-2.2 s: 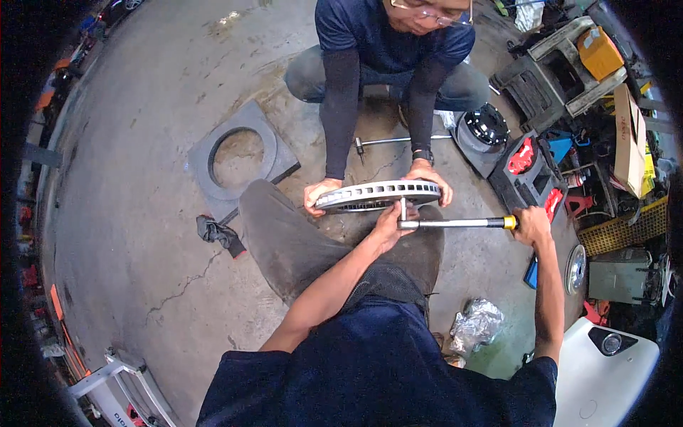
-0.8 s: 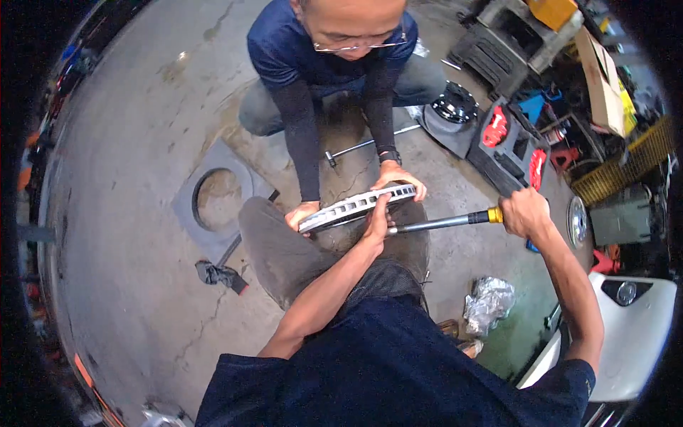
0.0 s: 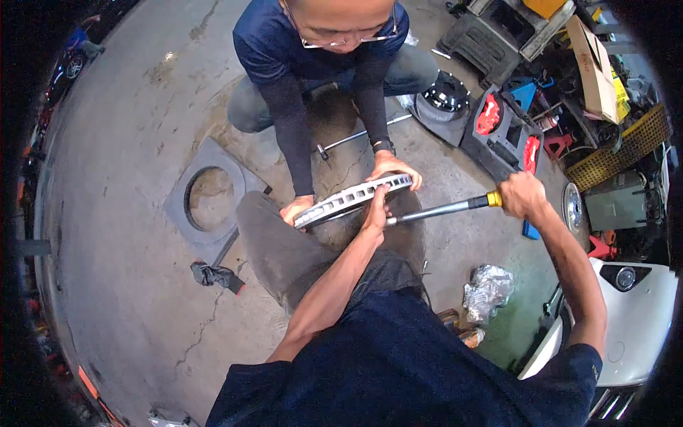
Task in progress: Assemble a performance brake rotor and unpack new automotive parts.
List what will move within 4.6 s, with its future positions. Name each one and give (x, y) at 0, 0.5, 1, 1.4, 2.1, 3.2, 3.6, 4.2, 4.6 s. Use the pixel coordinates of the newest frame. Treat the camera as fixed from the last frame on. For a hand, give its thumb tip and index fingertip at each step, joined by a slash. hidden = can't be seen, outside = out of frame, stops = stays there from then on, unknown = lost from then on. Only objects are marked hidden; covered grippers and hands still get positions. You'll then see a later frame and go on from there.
torque wrench with yellow collar: (455, 207) (448, 238) (451, 197) (438, 210) stops
vented silver brake rotor: (353, 200) (349, 200) (344, 197) (338, 198) (337, 194) (336, 194) (338, 196) stops
left hand: (385, 185)/(388, 199) (379, 212)/(383, 204) (387, 197)/(385, 190) (367, 208)/(365, 203) (367, 206)/(365, 200) (365, 201)/(361, 195) (371, 203)/(361, 191) (375, 191)/(374, 198) (370, 188)/(370, 194)
right hand: (509, 198)/(513, 199) (507, 232)/(510, 232) (513, 186)/(514, 183) (503, 199)/(500, 193) (491, 209)/(491, 201) (497, 201)/(497, 196) (482, 204)/(486, 198) (482, 209)/(482, 206) (480, 206)/(481, 203)

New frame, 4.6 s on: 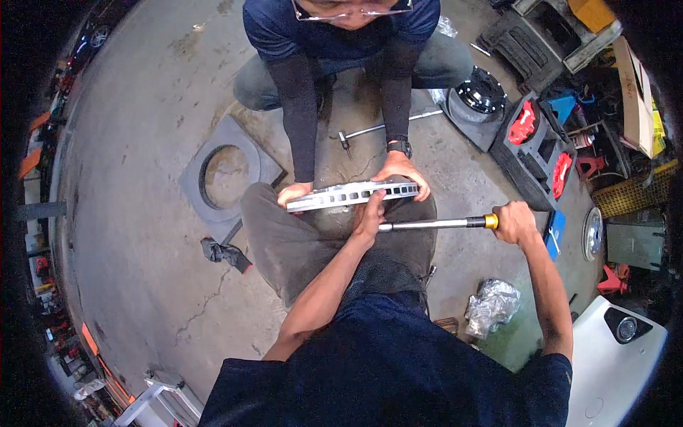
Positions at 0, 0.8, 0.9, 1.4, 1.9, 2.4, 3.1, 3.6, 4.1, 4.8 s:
torque wrench with yellow collar: (448, 223) (447, 239) (449, 229) (430, 232) (444, 228) (438, 234) (447, 235) (448, 231) (449, 227) (446, 223)
vented silver brake rotor: (353, 195) (347, 189) (344, 191) (336, 193) (347, 191) (345, 194) (348, 196) (351, 196) (346, 193) (340, 184)
left hand: (383, 190)/(384, 196) (377, 203)/(384, 200) (379, 196)/(385, 193) (354, 201)/(360, 197) (371, 198)/(376, 197) (369, 202)/(371, 199) (373, 187)/(379, 192) (382, 188)/(384, 193) (387, 197)/(385, 193) (388, 197)/(394, 193)
right hand: (498, 225)/(499, 221) (502, 249)/(505, 243) (502, 243)/(506, 238) (487, 244)/(491, 237) (500, 239)/(503, 231) (496, 246)/(501, 238) (506, 246)/(509, 241) (505, 242)/(506, 237) (503, 237)/(507, 233) (510, 235)/(516, 222)

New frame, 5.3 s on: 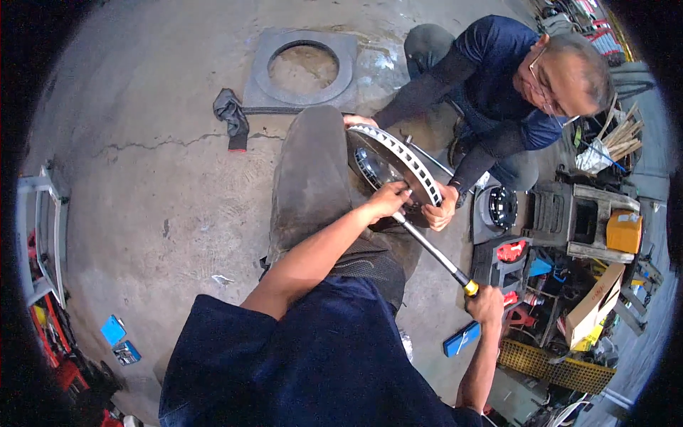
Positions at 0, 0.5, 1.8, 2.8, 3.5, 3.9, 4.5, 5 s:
left hand: (409, 194)/(413, 194) (406, 193)/(410, 191) (425, 183)/(413, 192) (402, 196)/(400, 199) (417, 194)/(417, 198) (404, 180)/(408, 178) (413, 190)/(415, 189) (405, 179)/(408, 177)

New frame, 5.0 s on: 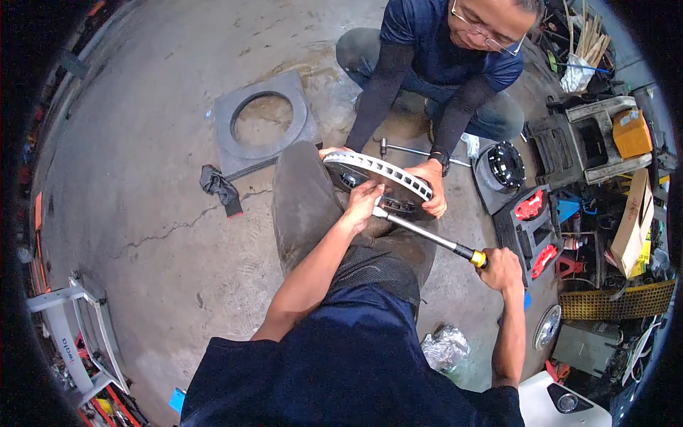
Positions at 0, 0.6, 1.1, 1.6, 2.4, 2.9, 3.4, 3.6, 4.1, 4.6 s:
torque wrench with yellow collar: (438, 239) (441, 240) (433, 244) (432, 242) (443, 252) (425, 239) (429, 241) (428, 237) (419, 237) (429, 241)
left hand: (383, 185)/(387, 182) (391, 188)/(391, 187) (402, 175)/(397, 192) (403, 175)/(400, 192) (398, 193)/(402, 196) (370, 185)/(373, 184) (377, 185)/(381, 183) (377, 183)/(382, 181) (381, 186)/(384, 183) (386, 189)/(388, 187)
right hand: (482, 266)/(486, 260) (482, 266)/(485, 261) (473, 263)/(475, 262) (470, 259)/(472, 259) (488, 279)/(490, 274) (473, 264)/(477, 260) (475, 267)/(476, 263) (475, 265)/(476, 262) (457, 264)/(461, 261) (472, 271)/(477, 267)

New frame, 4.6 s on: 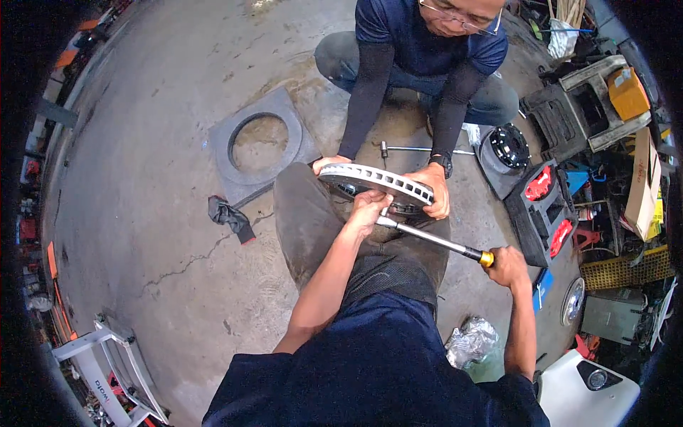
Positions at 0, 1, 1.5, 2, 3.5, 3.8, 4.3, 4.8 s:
torque wrench with yellow collar: (442, 242) (455, 241) (454, 241) (454, 241) (444, 234) (431, 228) (451, 227) (428, 230)
left hand: (392, 196)/(394, 193) (383, 176)/(374, 175) (388, 176)/(399, 190) (392, 177)/(399, 189) (378, 186)/(384, 189) (379, 184)/(384, 186) (378, 180)/(382, 182) (374, 179)/(380, 180)
right hand: (489, 266)/(493, 260) (504, 261)/(506, 257) (504, 260)/(506, 256) (499, 257)/(500, 255) (495, 255)/(496, 250) (470, 246)/(473, 242) (508, 248)/(514, 241) (463, 249)/(469, 246)

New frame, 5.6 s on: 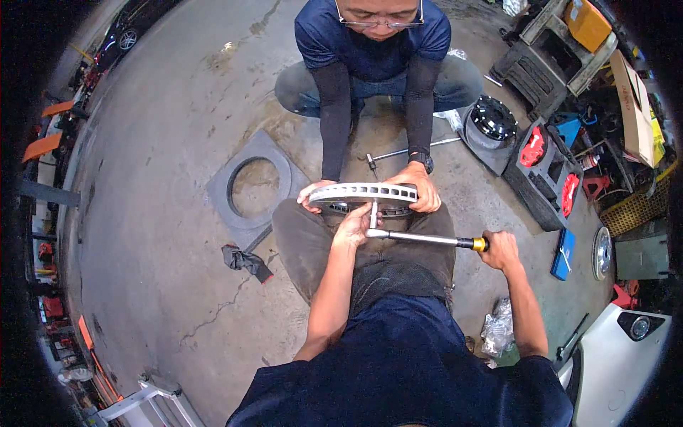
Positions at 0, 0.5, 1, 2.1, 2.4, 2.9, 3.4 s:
torque wrench with yellow collar: (435, 239) (447, 230) (450, 230) (447, 250) (454, 246) (446, 246) (442, 232)
left hand: (369, 201)/(377, 201) (371, 199)/(378, 201) (377, 192)/(391, 203) (378, 210)/(384, 208) (387, 207)/(392, 203) (378, 209)/(383, 208) (380, 203)/(380, 202)
right hand: (482, 247)/(487, 242) (506, 233)/(511, 228) (507, 236)/(511, 232) (498, 259)/(502, 254) (503, 261)/(507, 254) (501, 260)/(504, 253) (486, 238)/(492, 233)

